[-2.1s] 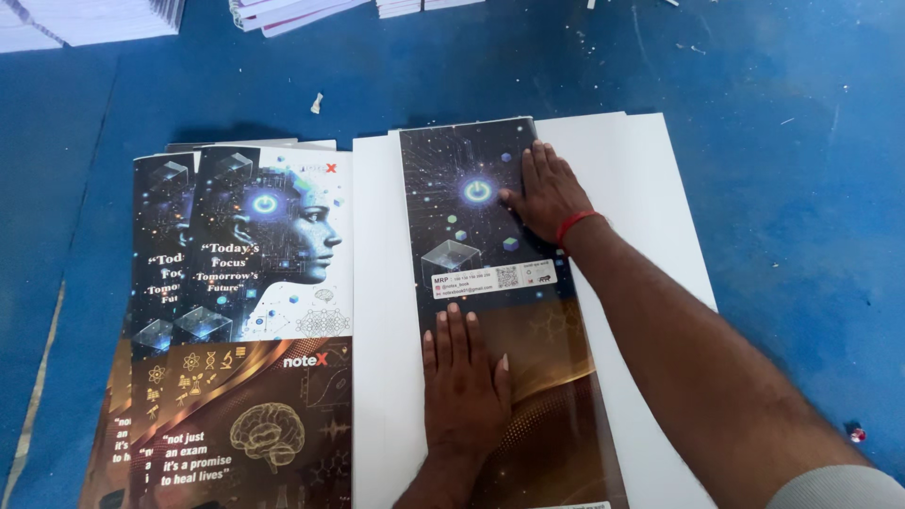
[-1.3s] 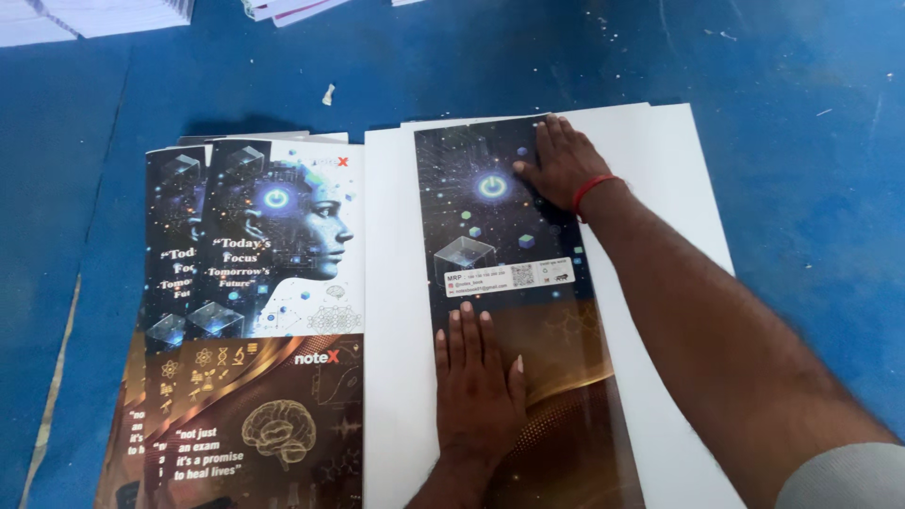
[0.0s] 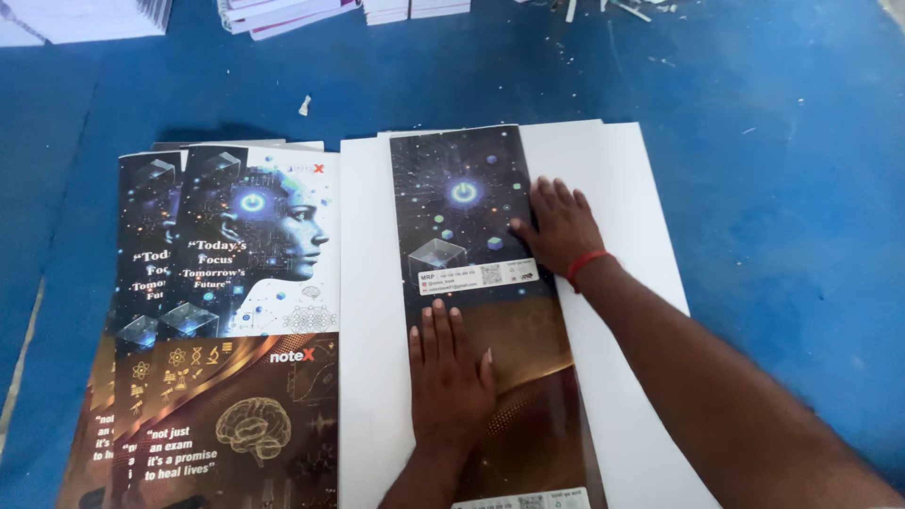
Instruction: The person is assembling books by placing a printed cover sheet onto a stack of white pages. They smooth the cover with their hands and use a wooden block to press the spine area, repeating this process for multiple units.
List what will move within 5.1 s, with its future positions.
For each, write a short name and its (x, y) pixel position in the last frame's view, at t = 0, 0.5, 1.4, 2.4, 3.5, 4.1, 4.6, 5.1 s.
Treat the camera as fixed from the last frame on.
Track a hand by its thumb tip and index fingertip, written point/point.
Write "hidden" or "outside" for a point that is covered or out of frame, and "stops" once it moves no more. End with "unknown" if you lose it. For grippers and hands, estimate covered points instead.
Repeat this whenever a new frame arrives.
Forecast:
dark wooden block: hidden (640, 310) outside hidden hidden hidden hidden hidden
left hand: (485, 352)/(450, 309) (484, 351)/(450, 308) (484, 350)/(450, 307) (481, 354)/(447, 312) (475, 363)/(443, 321) stops
right hand: (516, 222)/(536, 182) (535, 296)/(540, 275) (534, 345)/(555, 304) (684, 349)/(685, 324) (703, 326)/(725, 328) (577, 331)/(568, 323) (541, 269)/(537, 258) (531, 221)/(527, 214)

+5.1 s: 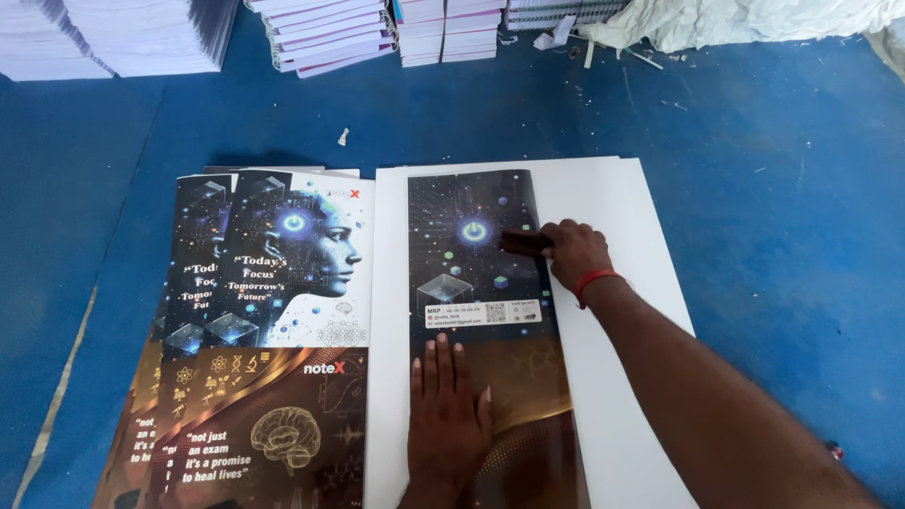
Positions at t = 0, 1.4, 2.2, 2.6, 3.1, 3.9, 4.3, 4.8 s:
right hand: (548, 249)/(543, 241) (537, 200)/(540, 197) (546, 187)/(545, 185) (546, 182)/(533, 165) (555, 198)/(540, 190) (573, 327)/(554, 329) (552, 449)/(544, 442) outside

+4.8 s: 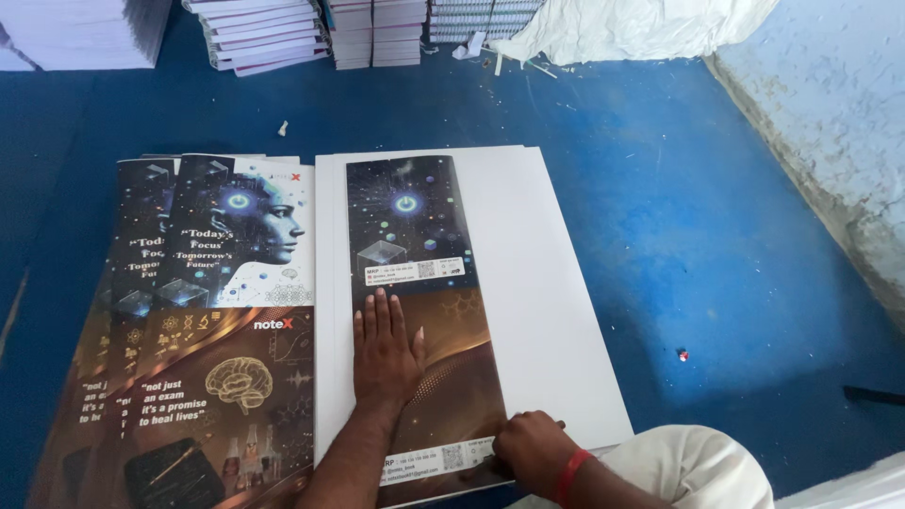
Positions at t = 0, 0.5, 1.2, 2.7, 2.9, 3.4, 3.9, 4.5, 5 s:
folded printed cover sheet: (420, 304) (422, 310) (434, 322) (234, 330) (227, 334) stops
left hand: (419, 331)/(389, 295) (427, 340)/(402, 303) (478, 359)/(449, 339) (179, 354)/(138, 341) (182, 350)/(117, 330) (459, 414)/(432, 347) (468, 435)/(439, 355) (466, 435)/(436, 354) unknown
right hand: (505, 463)/(515, 466) (527, 432)/(514, 420) (484, 384)/(494, 353) (541, 405)/(558, 353) (543, 409)/(558, 358) (539, 413)/(554, 362) (552, 399)/(561, 364) (612, 344)/(623, 335) (628, 343)/(644, 332)

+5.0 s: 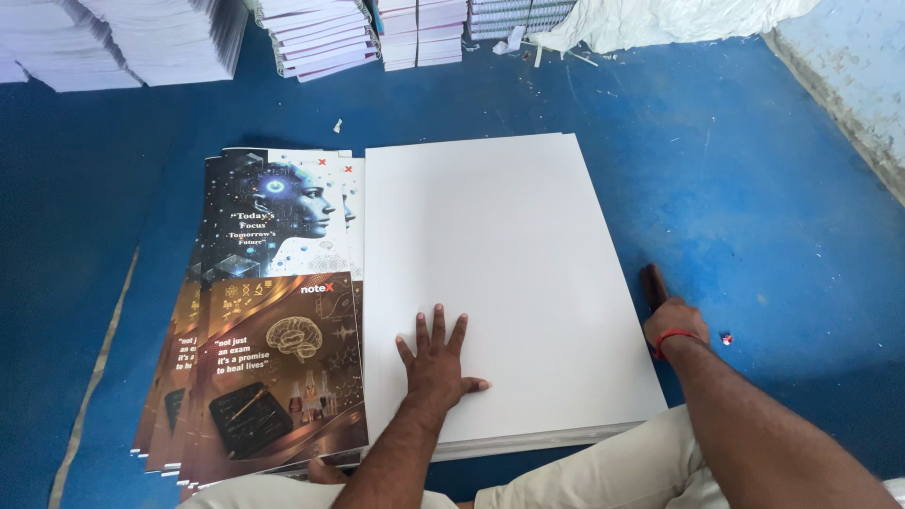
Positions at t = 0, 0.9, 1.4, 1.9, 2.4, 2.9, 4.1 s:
right hand: (657, 319)/(676, 311) (609, 296)/(643, 280) (627, 246)/(634, 212) (582, 236)/(588, 200) (507, 238)/(519, 217) (453, 285)/(460, 241) (467, 301)/(476, 234)

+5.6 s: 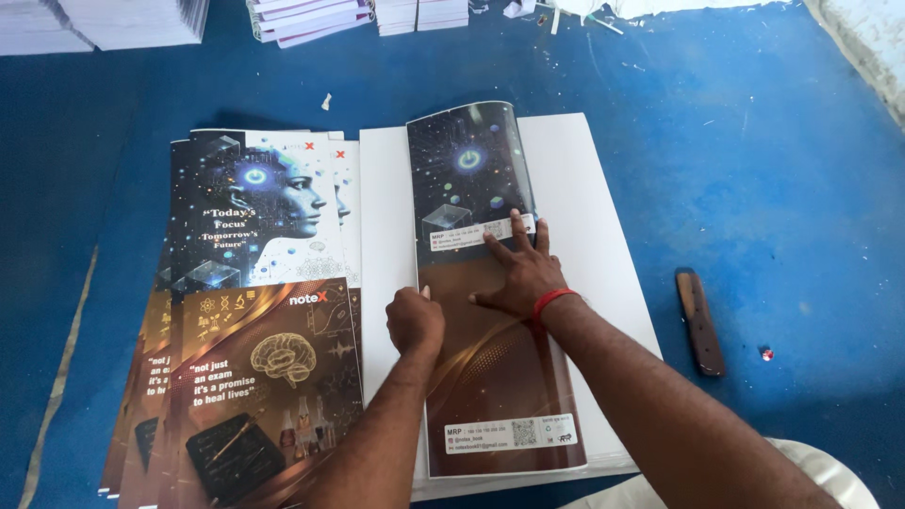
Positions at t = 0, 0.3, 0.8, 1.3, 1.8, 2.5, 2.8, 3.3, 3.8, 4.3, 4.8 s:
left hand: (427, 291)/(425, 301) (427, 295)/(426, 300) (430, 294)/(416, 301) (431, 294)/(412, 294) (430, 303)/(413, 299) (454, 294)/(446, 266) (461, 292)/(453, 261) stops
right hand: (473, 307)/(487, 233) (474, 307)/(487, 234) (473, 306)/(485, 234) (474, 309)/(485, 236) (473, 310)/(486, 236) (473, 308)/(484, 238) (473, 305)/(485, 235) (478, 282)/(495, 229) (483, 273)/(511, 222) (483, 279)/(511, 226) (485, 296)/(514, 241)

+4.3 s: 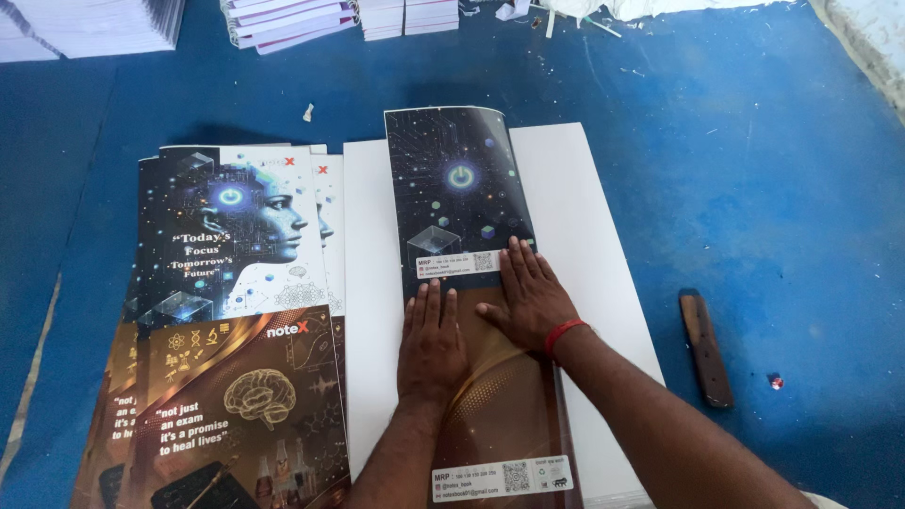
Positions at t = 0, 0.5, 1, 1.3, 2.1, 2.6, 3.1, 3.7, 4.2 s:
left hand: (456, 324)/(449, 289) (456, 325)/(447, 290) (456, 325)/(449, 291) (455, 325)/(448, 290) (455, 326)/(447, 291) (452, 324)/(446, 290) (452, 325)/(446, 291) (450, 324)/(444, 291) (436, 326)/(429, 294)
right hand: (479, 305)/(508, 247) (481, 325)/(512, 265) (485, 335)/(516, 277) (486, 338)/(515, 279) (489, 353)/(517, 295) (488, 386)/(521, 322) (491, 404)/(524, 340) (495, 415)/(528, 353) (486, 414)/(516, 350)

